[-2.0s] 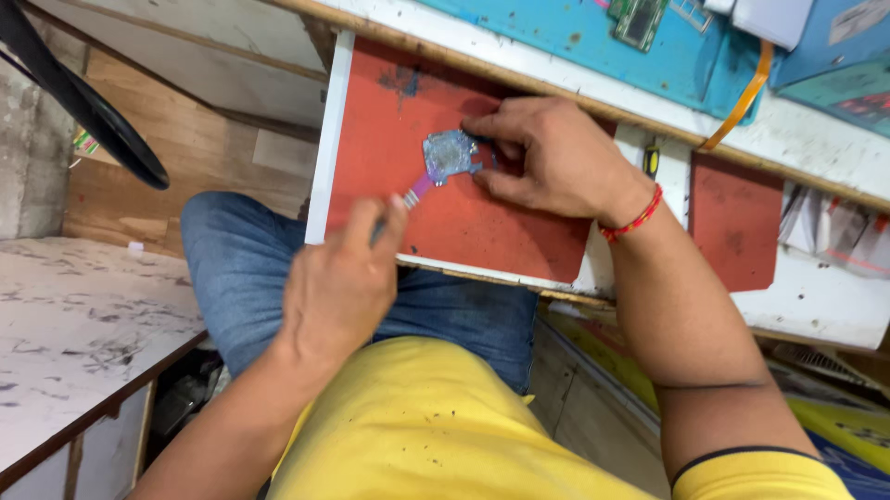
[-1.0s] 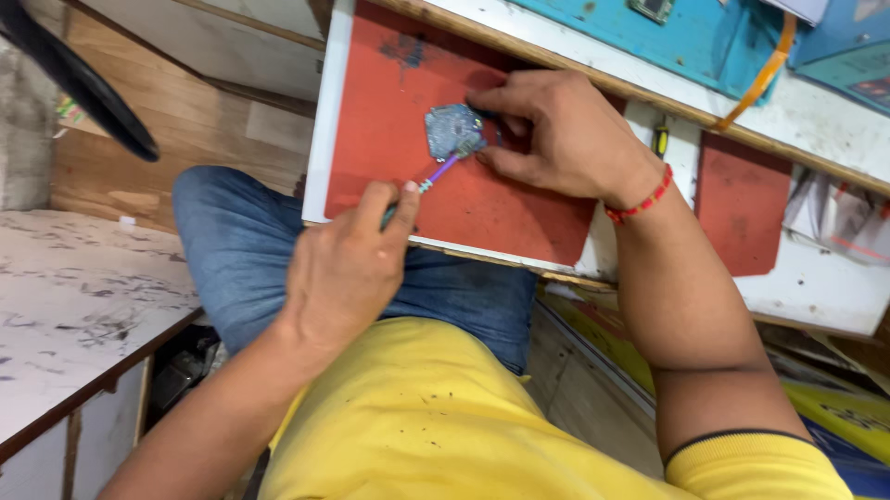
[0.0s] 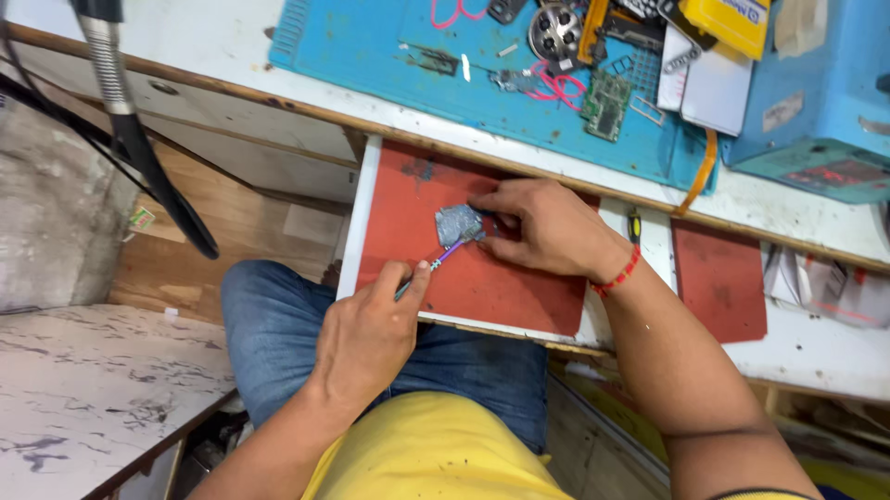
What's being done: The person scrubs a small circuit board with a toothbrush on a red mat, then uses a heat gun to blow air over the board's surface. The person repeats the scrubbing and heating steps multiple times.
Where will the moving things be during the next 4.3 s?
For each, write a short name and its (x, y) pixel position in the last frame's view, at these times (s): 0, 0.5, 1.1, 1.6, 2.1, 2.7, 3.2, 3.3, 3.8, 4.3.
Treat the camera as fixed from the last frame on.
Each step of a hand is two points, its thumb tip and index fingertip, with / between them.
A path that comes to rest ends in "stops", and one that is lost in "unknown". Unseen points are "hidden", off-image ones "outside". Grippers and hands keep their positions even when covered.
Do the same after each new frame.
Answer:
purple and teal toothbrush: (431, 267) (413, 260) (429, 283) (479, 281) (482, 270) (482, 262) (486, 271) (480, 261) (480, 280) (503, 275)
small blue circuit board: (462, 225) (469, 238) (455, 244) (455, 244) (464, 245) (462, 242) (465, 245) (463, 246) (466, 255) (455, 267)
left hand: (407, 293)/(419, 263) (400, 301)/(415, 270) (409, 289)/(426, 283) (436, 267)/(424, 239) (457, 268)/(440, 227) (453, 265)/(433, 237) (456, 269)/(437, 232) (455, 276)/(439, 242) (454, 276)/(437, 242) (453, 286)/(433, 244)
right hand: (493, 247)/(477, 208) (493, 258)/(479, 217) (443, 287)/(437, 268) (488, 287)/(458, 268) (498, 295)/(471, 240) (503, 292)/(478, 240) (502, 296)/(476, 249) (503, 298)/(476, 248) (496, 301)/(467, 251) (516, 308)/(493, 257)

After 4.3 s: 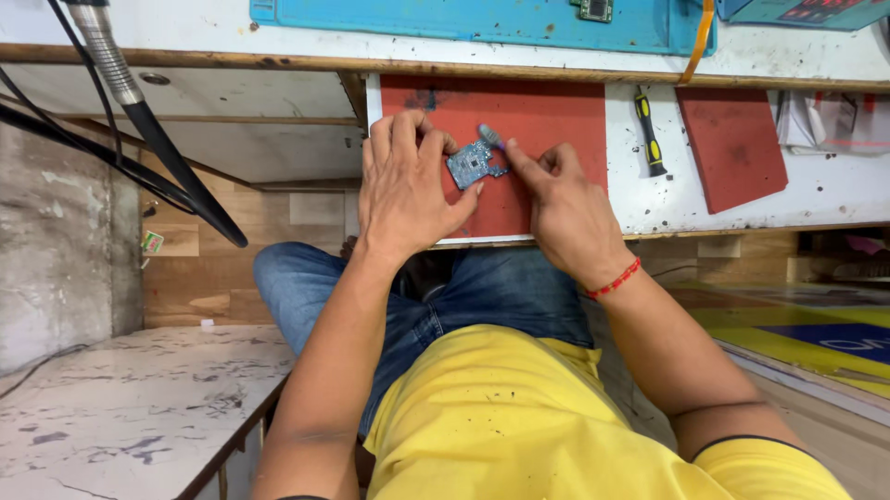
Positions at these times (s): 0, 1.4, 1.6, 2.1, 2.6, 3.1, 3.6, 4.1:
purple and teal toothbrush: (523, 164) (512, 166) (533, 162) (517, 155) (506, 163) (512, 181) (515, 149) (517, 146)
small blue circuit board: (476, 162) (478, 157) (483, 157) (477, 146) (486, 153) (479, 148) stops
left hand: (477, 184)/(449, 145) (474, 187)/(450, 151) (474, 192)/(452, 154) (483, 174)/(448, 152) (483, 182)/(456, 161) stops
right hand: (543, 193)/(510, 147) (530, 195)/(504, 150) (555, 196)/(524, 149) (539, 180)/(504, 136) (530, 182)/(489, 143) (532, 195)/(494, 154) (536, 180)/(502, 138) (535, 172)/(502, 129)

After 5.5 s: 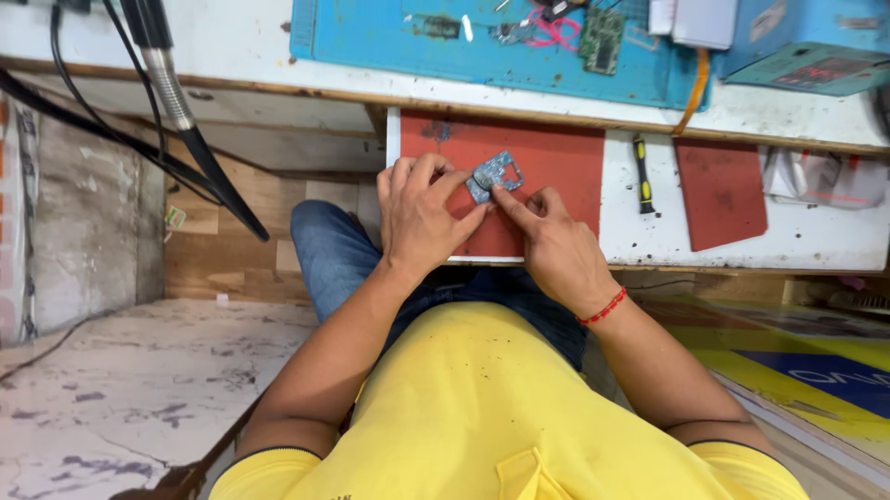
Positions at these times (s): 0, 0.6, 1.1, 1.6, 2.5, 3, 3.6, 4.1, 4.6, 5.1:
purple and teal toothbrush: (512, 206) (520, 202) (519, 192) (530, 197) (525, 198) (499, 192) (521, 185) (501, 205) (518, 194) (521, 187)
left hand: (483, 214)/(466, 182) (498, 223)/(477, 186) (734, 499)/(791, 408) outside/(719, 427) (488, 213)/(474, 189) (481, 211)/(474, 204) (484, 208)/(477, 199) (483, 206)/(478, 201) (478, 206)/(465, 180) (477, 208)/(462, 179)
right hand: (535, 234)/(500, 194) (542, 232)/(514, 188) (522, 217)/(501, 177) (534, 222)/(519, 191) (538, 225)/(511, 181) (521, 225)/(491, 183) (532, 218)/(505, 177) (523, 221)/(494, 183) (528, 228)/(496, 188) (527, 217)/(501, 176)

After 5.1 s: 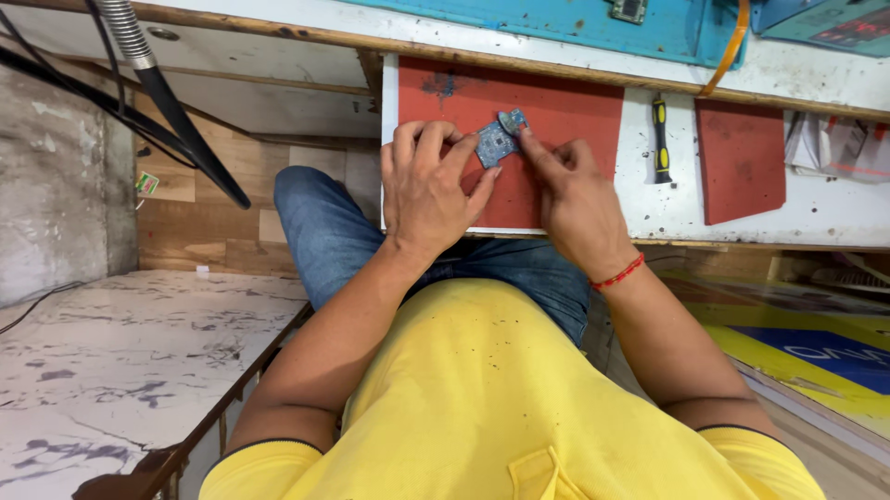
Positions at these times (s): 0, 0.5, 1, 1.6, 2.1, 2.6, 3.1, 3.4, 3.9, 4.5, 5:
purple and teal toothbrush: (537, 151) (603, 151) (622, 157) (637, 160) stops
small blue circuit board: (501, 139) (510, 143) (510, 143) (510, 143) (515, 141) (519, 144) (522, 144) (520, 140) (518, 150) (520, 156) (528, 138)
black heat gun with hose: (120, 14) (120, 14) outside (457, 210) (406, 160) (395, 174) (404, 174) (418, 182) (420, 178) (412, 187) (421, 154)
left hand: (491, 174)/(475, 140) (296, 22)/outside outside (495, 216)/(487, 162) (418, 125)/(429, 133) (411, 140)/(422, 141) (430, 149)/(439, 147) (439, 147)/(449, 141) (441, 152)/(449, 143) (435, 155)/(443, 148) (446, 131)/(453, 121)
right hand: (547, 185)/(520, 137) (605, 170)/(609, 147) (603, 179)/(655, 139) (477, 208)/(510, 163) (549, 166)/(542, 113) (544, 165)/(540, 117) (544, 167)/(546, 116) (543, 173)/(546, 121) (546, 177)/(549, 126) (546, 173)/(547, 124) (552, 157)/(557, 100)

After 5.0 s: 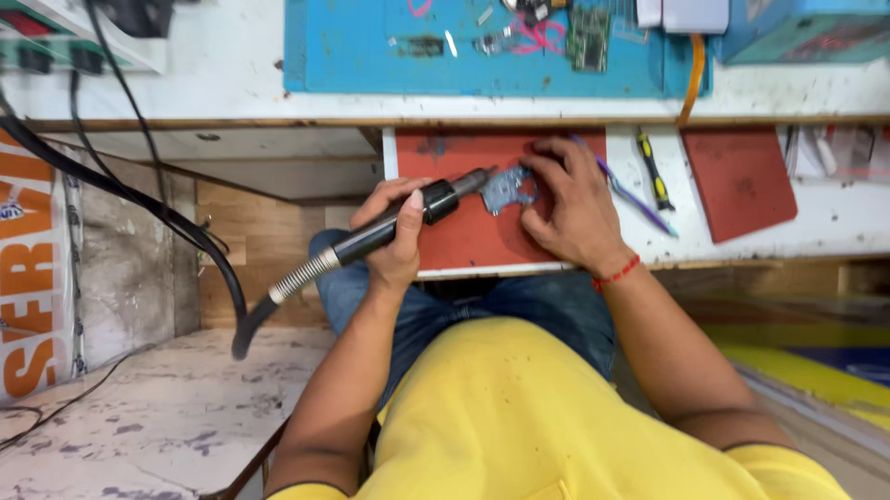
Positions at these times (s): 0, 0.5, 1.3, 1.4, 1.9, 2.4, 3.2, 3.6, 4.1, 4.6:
black heat gun with hose: (400, 221) (416, 239) (392, 233) (401, 246) (392, 231) (405, 236) (404, 227) (399, 229) (406, 237) (405, 235)
left hand: (424, 197)/(429, 188) (439, 215)/(440, 198) (418, 217)/(422, 210) (415, 215)/(419, 208) (419, 212)/(424, 206) (428, 211)/(432, 203) (431, 213)/(434, 204) (422, 209)/(424, 201) (434, 217)/(435, 207) (427, 214)/(426, 203)
right hand: (529, 204)/(524, 155) (526, 214)/(524, 168) (529, 207)/(528, 163) (528, 206)/(524, 161) (527, 209)/(525, 164) (529, 210)/(516, 170) (529, 215)/(515, 176) (528, 210)/(517, 170) stops

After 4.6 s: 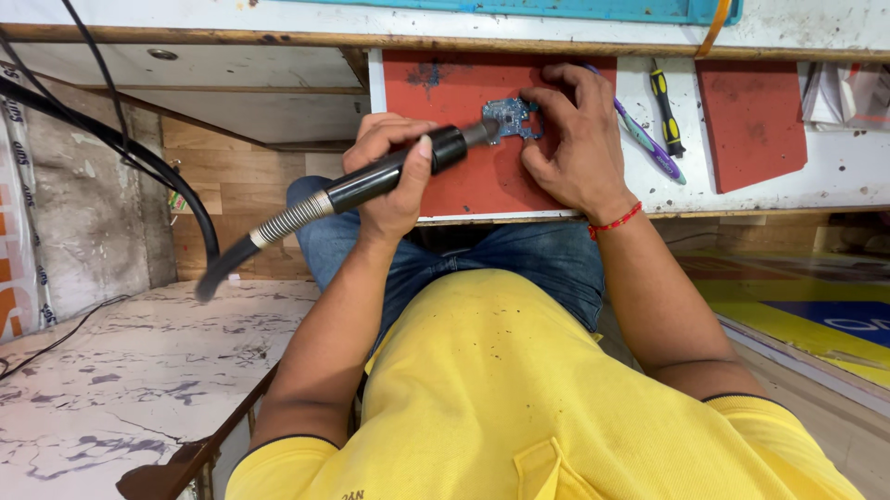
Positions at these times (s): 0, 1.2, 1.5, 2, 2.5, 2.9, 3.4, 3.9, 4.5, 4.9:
black heat gun with hose: (400, 167) (385, 179) (395, 186) (392, 169) (391, 172) (389, 177) (393, 177) (397, 179) (390, 173) (397, 184)
left hand: (425, 142)/(424, 131) (416, 156)/(412, 139) (425, 156)/(417, 138) (427, 153)/(421, 131) (429, 156)/(423, 134) (424, 158)/(415, 135) (429, 159)/(420, 137) (432, 162)/(425, 139) (424, 158)/(418, 137) (425, 158)/(420, 140)

